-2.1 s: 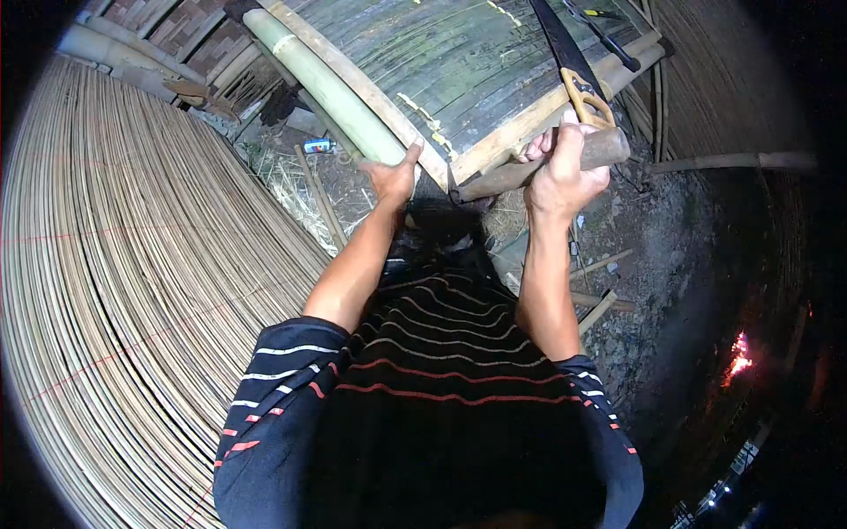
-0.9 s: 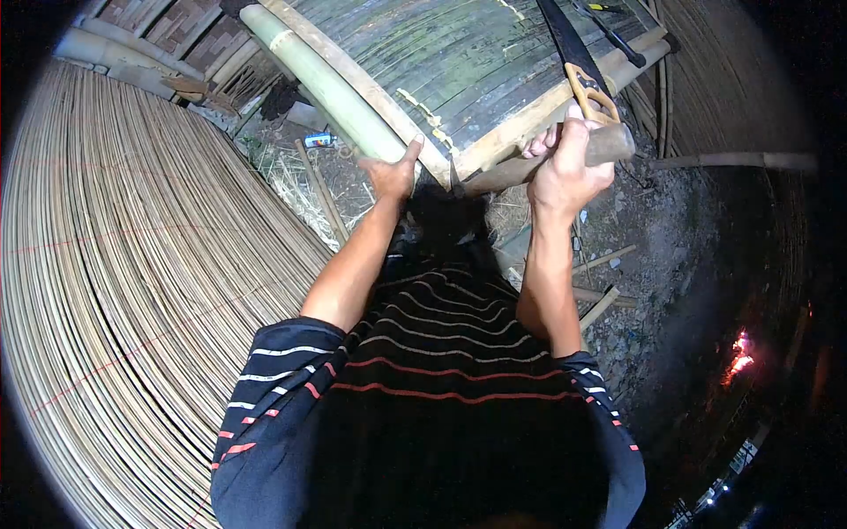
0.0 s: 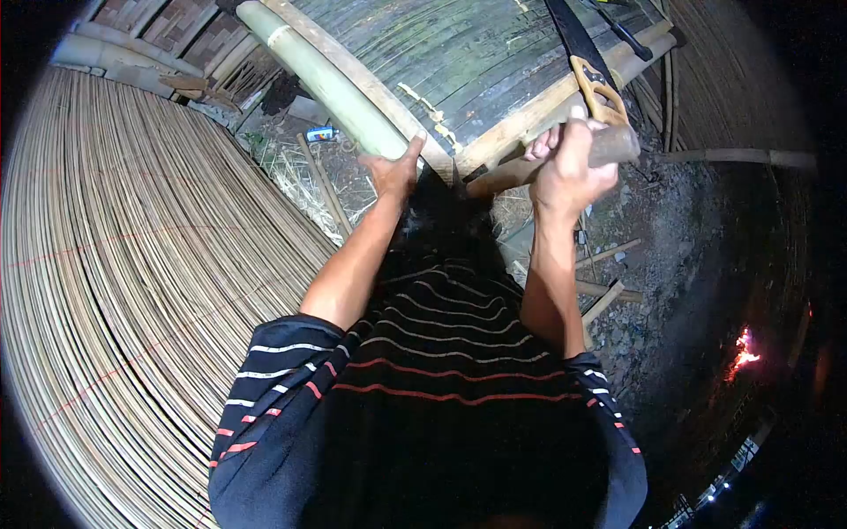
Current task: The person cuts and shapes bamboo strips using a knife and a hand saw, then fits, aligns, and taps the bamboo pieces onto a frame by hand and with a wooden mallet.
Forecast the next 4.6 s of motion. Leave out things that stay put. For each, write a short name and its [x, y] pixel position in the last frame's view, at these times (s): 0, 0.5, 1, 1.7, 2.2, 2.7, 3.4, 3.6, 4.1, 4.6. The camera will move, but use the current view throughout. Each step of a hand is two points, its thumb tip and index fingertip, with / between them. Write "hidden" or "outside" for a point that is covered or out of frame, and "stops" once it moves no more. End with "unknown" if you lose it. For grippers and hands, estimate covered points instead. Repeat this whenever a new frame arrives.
wooden-handled knife: [545, 165] [536, 139] [524, 147] [521, 127] [536, 105] [540, 149] [602, 171] [575, 162] [544, 154] [513, 111]
right hand: [578, 106]/[571, 125] [546, 82]/[550, 97] [531, 83]/[530, 95] [490, 106]/[495, 121] [508, 77]/[513, 91] [504, 161]/[516, 167] [565, 148]/[565, 171] [537, 138]/[545, 162] [511, 131]/[517, 150] [484, 101]/[488, 113]

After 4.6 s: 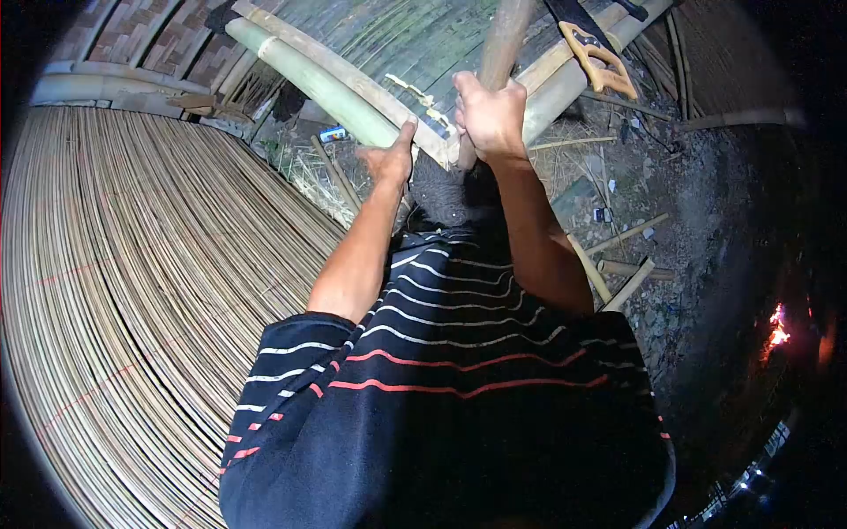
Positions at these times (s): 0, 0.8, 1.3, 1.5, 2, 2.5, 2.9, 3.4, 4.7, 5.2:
wooden-handled knife: [490, 82] [515, 95] [511, 104] [510, 115] [513, 108] [502, 82] [515, 88] [499, 81] [524, 92] [526, 34]
left hand: [417, 121]/[356, 152] [416, 122]/[359, 148] [416, 122]/[356, 151] [415, 123]/[356, 151] [415, 122]/[360, 145] [415, 122]/[354, 149] [417, 122]/[357, 150] [416, 121]/[358, 150] [414, 119]/[362, 143] [425, 114]/[359, 130]
right hand: [457, 77]/[464, 88] [476, 85]/[487, 93] [469, 94]/[477, 109] [466, 102]/[467, 119] [470, 99]/[478, 111] [470, 77]/[475, 86] [482, 75]/[489, 84] [464, 79]/[471, 86] [498, 74]/[499, 87] [493, 19]/outside

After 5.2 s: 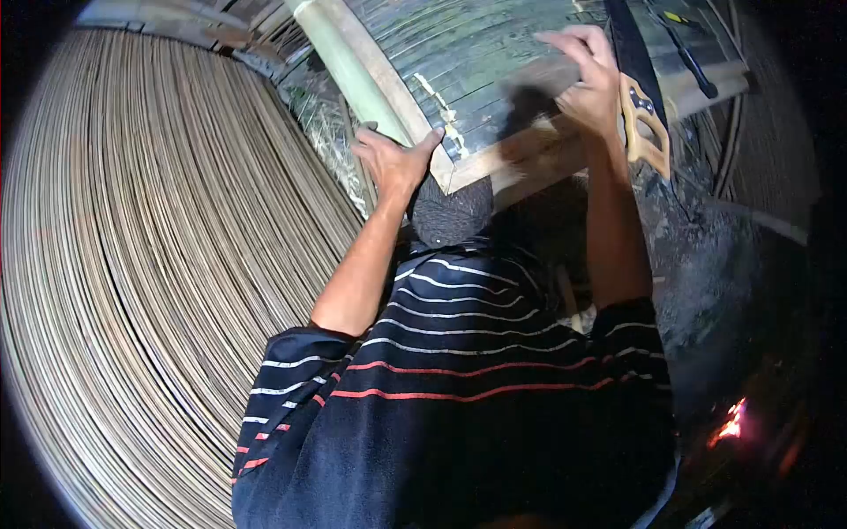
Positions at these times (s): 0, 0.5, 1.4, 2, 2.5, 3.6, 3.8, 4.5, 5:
wooden-handled knife: [572, 95] [534, 64] [567, 44] stops
hand saw: [634, 66] [634, 66] [634, 66] [634, 66] [634, 66] outside outside outside outside
flat bamboo strip: [375, 63] [373, 70] [414, 33] [362, 16] [360, 14] [371, 31] stops
flat bamboo strip: [569, 127] [569, 127] [569, 127] [569, 127] [569, 127] [569, 127] [569, 127] [569, 127] [600, 122]
left hand: [440, 133]/[369, 130] [422, 129]/[392, 126] [465, 77]/[445, 82] [436, 75]/[407, 79] [407, 59]/[372, 61] [358, 237]/[347, 240] [390, 232]/[377, 230] [514, 206]/[506, 190] [485, 165]/[472, 146]
right hand: [542, 63]/[545, 35] [543, 52]/[508, 34] [583, 27]/[566, 12] [482, 152]/[472, 133] [576, 111]/[588, 94] [566, 48]/[580, 39] [531, 22]/[544, 15] [571, 45]/[578, 42] [603, 82]/[601, 77]

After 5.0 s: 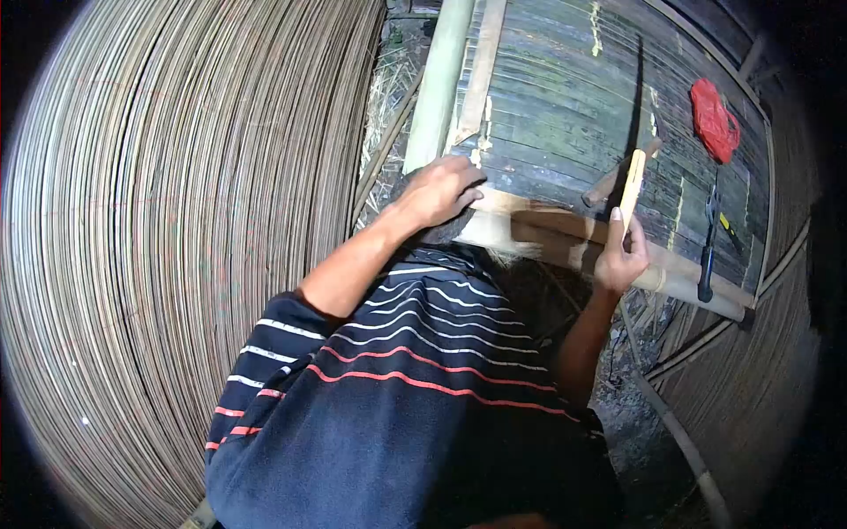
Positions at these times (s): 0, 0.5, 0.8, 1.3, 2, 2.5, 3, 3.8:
hand saw: [638, 132] [649, 156] [645, 154] [629, 148] [658, 200] [568, 269] [511, 412] [530, 419]
flat bamboo strip: [585, 230] [587, 231] [583, 230] [578, 231] [607, 240] [569, 236] [591, 275] [634, 309]
left hand: [479, 199]/[481, 178] [497, 214]/[499, 185] [485, 207]/[495, 187] [512, 215]/[500, 188] [516, 219]/[504, 209] [502, 223]/[509, 223] [504, 253]/[505, 226] [468, 221]/[468, 218]
right hand: [618, 213]/[620, 209] [621, 243]/[620, 236] [627, 242]/[625, 234] [623, 247]/[620, 238] [607, 302]/[603, 290] [452, 352]/[475, 351] [409, 386]/[423, 399] [405, 399]/[417, 403]

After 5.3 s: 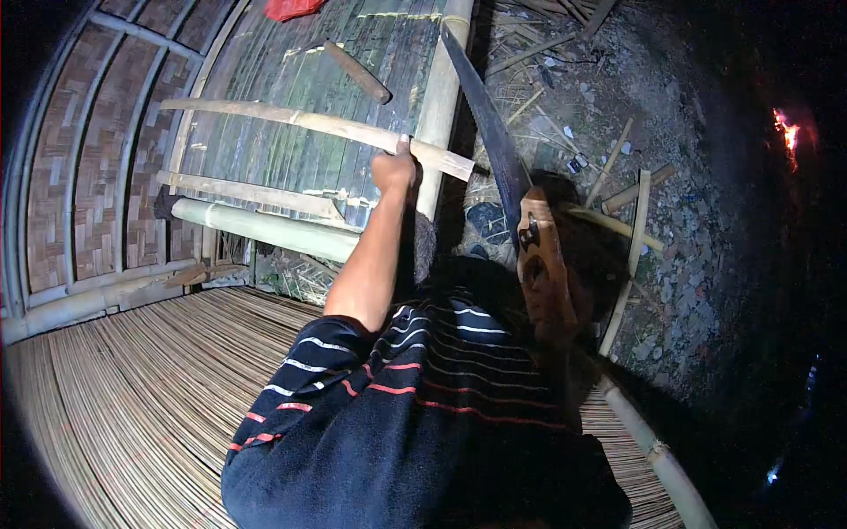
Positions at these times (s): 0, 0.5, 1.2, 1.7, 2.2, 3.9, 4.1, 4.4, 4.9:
hand saw: [508, 165] [519, 161] [516, 157] [504, 158] [497, 152] [493, 156] [496, 158] [481, 162] [519, 181]
flat bamboo strip: [318, 123] [317, 122] [300, 123] [296, 125] [270, 154] [254, 154] [267, 150] [293, 120] [304, 104]
left hand: [407, 136]/[393, 155] [423, 165]/[407, 132] [405, 153]/[404, 137] [393, 166]/[397, 139] [344, 200]/[354, 175] [304, 159]/[275, 172] [309, 157]/[284, 162] [323, 131]/[294, 121] [348, 119]/[317, 114]
right hand: [560, 274]/[570, 258] [560, 273]/[570, 258] [555, 268]/[565, 253] [552, 261]/[562, 246] [546, 254]/[555, 237] [538, 252]/[547, 236] [537, 259]/[546, 244] [518, 258]/[536, 250] [533, 279]/[548, 273]

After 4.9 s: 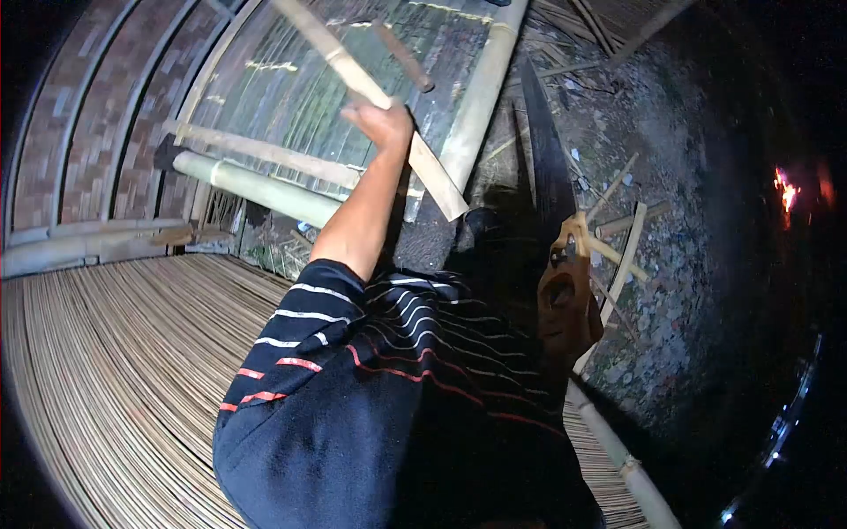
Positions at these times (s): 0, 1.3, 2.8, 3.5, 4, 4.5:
hand saw: [555, 192] [549, 170] [495, 137] [465, 158] [471, 156] [472, 151]
flat bamboo strip: [352, 73] [336, 107] [237, 108] [230, 106] [494, 120] [497, 122]
left hand: [393, 98]/[362, 86] [419, 127]/[415, 101] [505, 119]/[498, 109] stops
right hand: [553, 285]/[567, 281] [538, 280]/[538, 276] [409, 191]/[425, 193] [385, 212]/[403, 219] [404, 208]/[414, 212] [397, 219]/[401, 220]

